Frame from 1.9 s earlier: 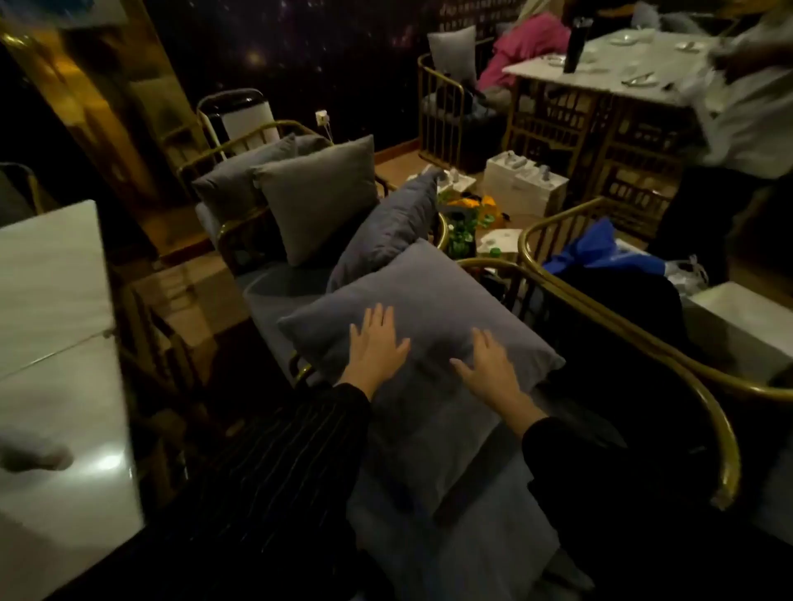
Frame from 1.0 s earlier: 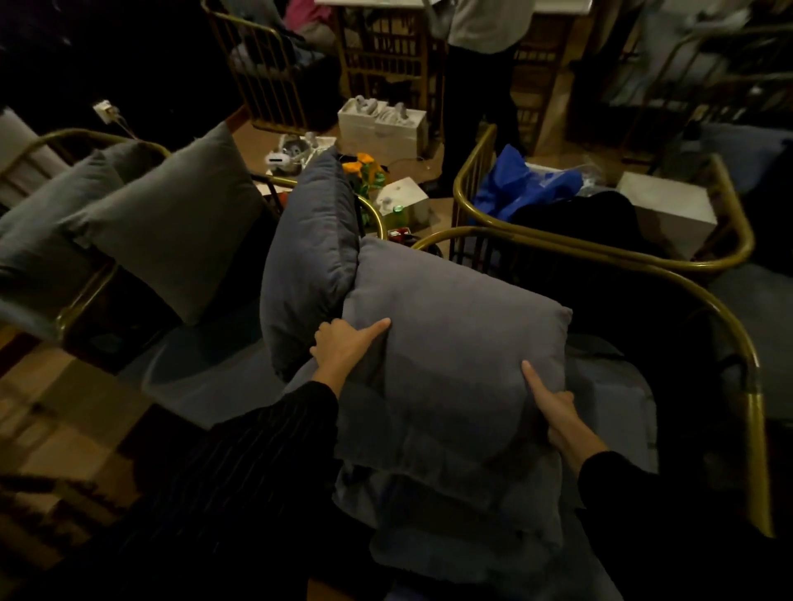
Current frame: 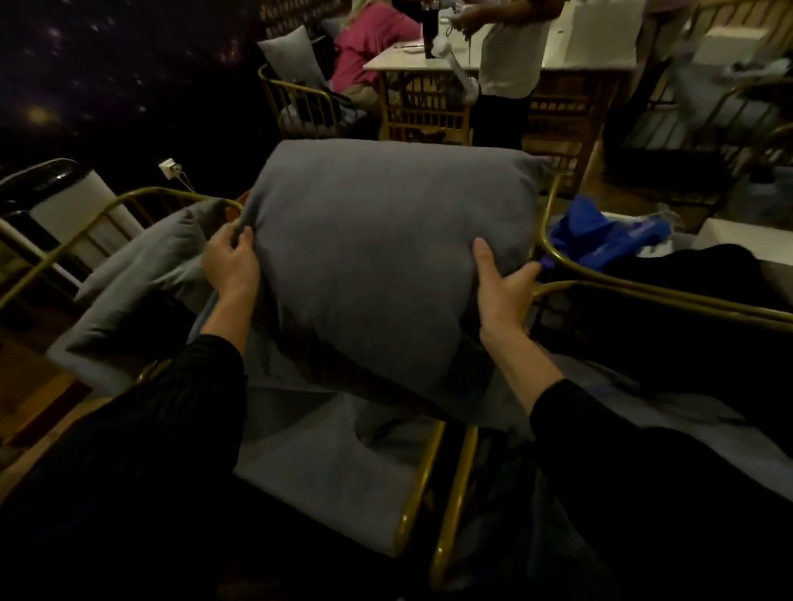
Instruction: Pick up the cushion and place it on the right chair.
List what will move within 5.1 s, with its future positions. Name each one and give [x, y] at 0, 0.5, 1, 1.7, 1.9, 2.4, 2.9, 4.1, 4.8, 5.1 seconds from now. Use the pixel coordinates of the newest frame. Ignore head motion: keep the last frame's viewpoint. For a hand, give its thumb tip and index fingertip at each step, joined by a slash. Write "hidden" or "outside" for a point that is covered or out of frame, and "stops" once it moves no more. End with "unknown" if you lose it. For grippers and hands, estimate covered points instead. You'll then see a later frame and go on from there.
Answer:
blue-gray cushion: [384, 273] [347, 277] [342, 278] [516, 379] stops
blue-gray cushion: [694, 446] [694, 446] [694, 446] [694, 446] [694, 446] [754, 581] [714, 560] [639, 548] [619, 549] [602, 530]
left hand: [244, 229]/[253, 234] [358, 292]/[325, 268] [378, 320]/[370, 286] [558, 482]/[555, 452] [596, 527]/[560, 488] [621, 512]/[532, 483] [611, 490]/[547, 462] [603, 486]/[525, 457] [576, 486]/[537, 463] [546, 431]/[542, 415]
right hand: [480, 240]/[515, 251] [392, 305]/[427, 297] [406, 338]/[431, 322] [648, 512]/[663, 504] [746, 598]/[785, 589] outside [776, 589]/outside [769, 574]/outside [753, 568]/outside [654, 489]/[684, 485]

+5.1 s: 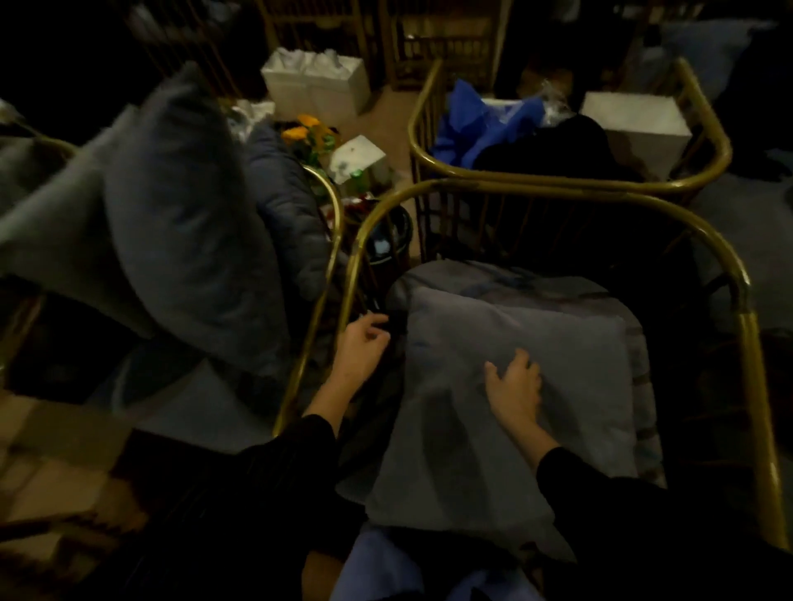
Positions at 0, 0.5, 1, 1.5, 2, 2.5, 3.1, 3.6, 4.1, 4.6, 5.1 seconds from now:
blue-gray cushion: [196, 229] [196, 229] [196, 238] [178, 212] [311, 172] [553, 114] [531, 199] [522, 232] [525, 226] [527, 220] [527, 220]
left hand: [385, 336]/[385, 321] [95, 236]/[85, 232] [101, 214]/[120, 233] [57, 197]/[85, 210] [187, 152]/[158, 136] [469, 106]/[399, 93] [475, 220]/[430, 186] [475, 252]/[439, 227] [467, 256]/[436, 235] [494, 429]/[487, 365] [452, 374]/[452, 350]
right hand: [488, 366]/[518, 357] [165, 253]/[241, 224] [195, 245]/[267, 213] [215, 223]/[269, 198] [392, 198]/[424, 180] [676, 146]/[676, 130] [629, 238]/[632, 214] [616, 269]/[613, 256] [604, 268]/[626, 262] [513, 401]/[538, 358] [481, 365]/[502, 340]

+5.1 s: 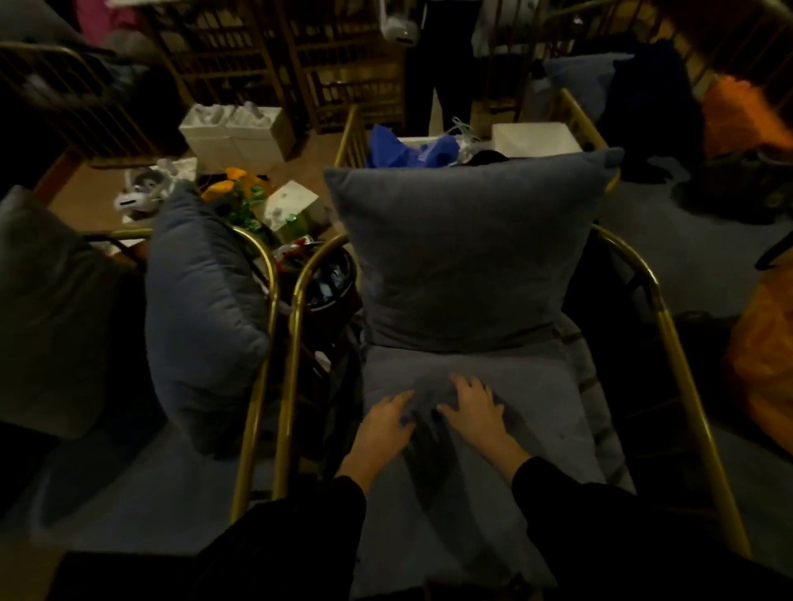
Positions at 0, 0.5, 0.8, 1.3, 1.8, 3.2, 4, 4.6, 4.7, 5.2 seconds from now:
blue-gray cushion: [204, 316] [204, 316] [204, 316] [216, 312] [241, 320] [465, 392] [495, 376] stops
olive-gray cushion: [56, 316] [56, 316] [56, 316] [56, 316] [56, 316] [56, 316] [56, 316] [115, 325] [108, 324] [132, 281]
left hand: [412, 421]/[409, 394] [163, 366]/[174, 350] [103, 370]/[110, 363] [138, 360]/[136, 376] [143, 346]/[163, 364] [308, 418]/[307, 416] [44, 364]/[58, 357] outside outside outside
right hand: [440, 406]/[456, 375] [217, 338]/[242, 320] [171, 328]/[212, 289] [168, 327]/[215, 269] [180, 319]/[212, 279] [525, 477]/[541, 473] [108, 330]/[130, 311] [73, 311]/[109, 262] [74, 308]/[107, 263] [100, 291]/[131, 257]

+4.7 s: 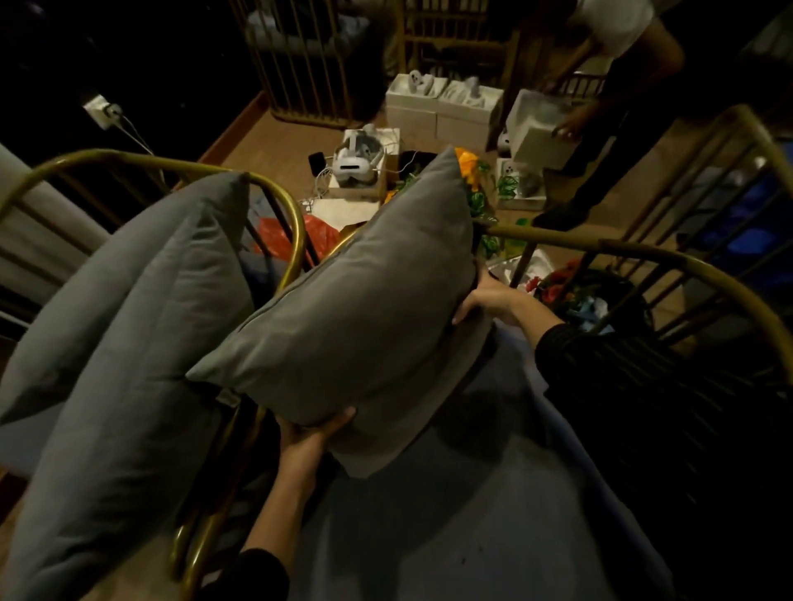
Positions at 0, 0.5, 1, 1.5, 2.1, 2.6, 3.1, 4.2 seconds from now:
blue-gray cushion: outside outside outside outside outside outside outside [790, 475]
olive-gray cushion: [365, 316] [459, 278] [542, 278] [531, 273] [515, 279] [514, 285] stops
left hand: [355, 408]/[299, 384] [390, 368]/[368, 329] [442, 279]/[423, 251] [425, 245]/[420, 241] [426, 273]/[397, 260] [557, 335]/[499, 283] outside outside
right hand: [450, 321]/[466, 261] [557, 324]/[581, 277] [611, 352]/[651, 322] [617, 307]/[660, 299] [596, 291]/[640, 299] [685, 368]/[697, 344] outside outside

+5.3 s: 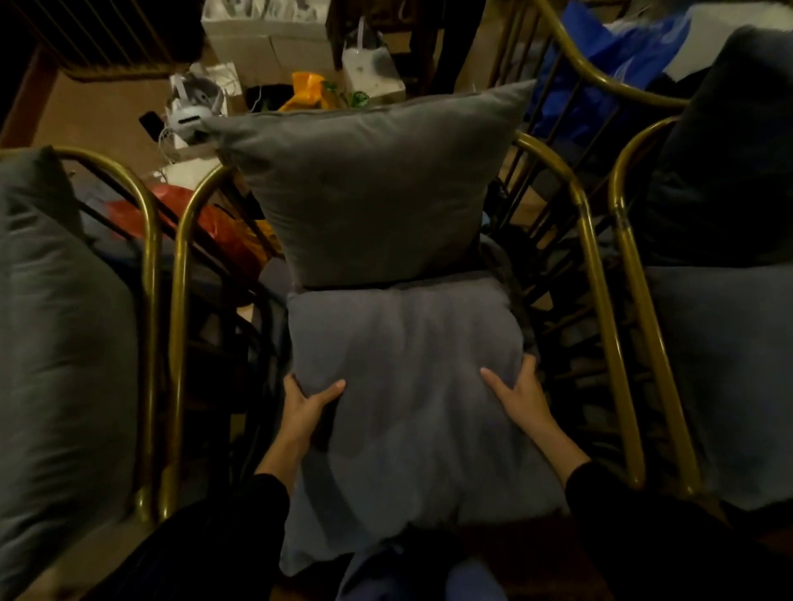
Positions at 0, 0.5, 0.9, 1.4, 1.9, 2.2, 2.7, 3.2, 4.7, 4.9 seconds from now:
blue-gray cushion: [409, 409] [411, 399] [417, 399] [412, 314] stops
gray cushion: outside outside outside outside outside outside outside [17, 313] [184, 286] [335, 345]
left hand: [346, 383]/[305, 368] [344, 372]/[302, 348] [356, 385]/[305, 351] [338, 393]/[328, 374] outside outside outside outside outside [125, 285]/[148, 240]
right hand: [479, 370]/[510, 355] [474, 345]/[499, 326] [461, 368]/[501, 340] [436, 383]/[455, 358] [30, 375]/[83, 331] outside outside outside [227, 356]/[318, 310] [400, 417]/[471, 388]

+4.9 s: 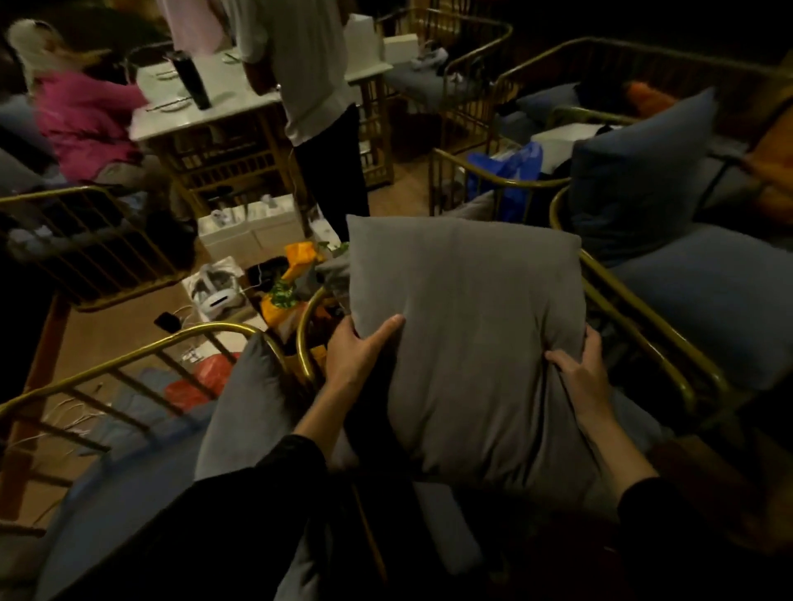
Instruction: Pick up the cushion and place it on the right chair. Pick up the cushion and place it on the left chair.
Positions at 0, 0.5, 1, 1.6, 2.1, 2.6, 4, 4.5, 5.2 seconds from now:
gray cushion: [471, 353] [485, 377] [504, 371] [504, 371] [504, 371] [504, 371] [504, 371] [504, 371] [483, 385]
gray cushion: [248, 415] [248, 415] [248, 415] [254, 495] [240, 502] [168, 554] [182, 557] [164, 494] [164, 494]
left hand: [403, 315]/[375, 309] [434, 379]/[396, 368] [233, 416]/[239, 404] [198, 495]/[206, 510] [170, 492]/[200, 502] [63, 564]/[38, 588] [90, 575]/[79, 570] [311, 424]/[315, 420] [430, 349]/[381, 345]
right hand: [548, 346]/[572, 321] [545, 388]/[584, 368] [289, 404]/[315, 365] [224, 471]/[276, 407] [221, 464]/[275, 404] [176, 509]/[245, 460] [196, 527]/[230, 502] [366, 414]/[361, 412] [537, 342]/[581, 339]

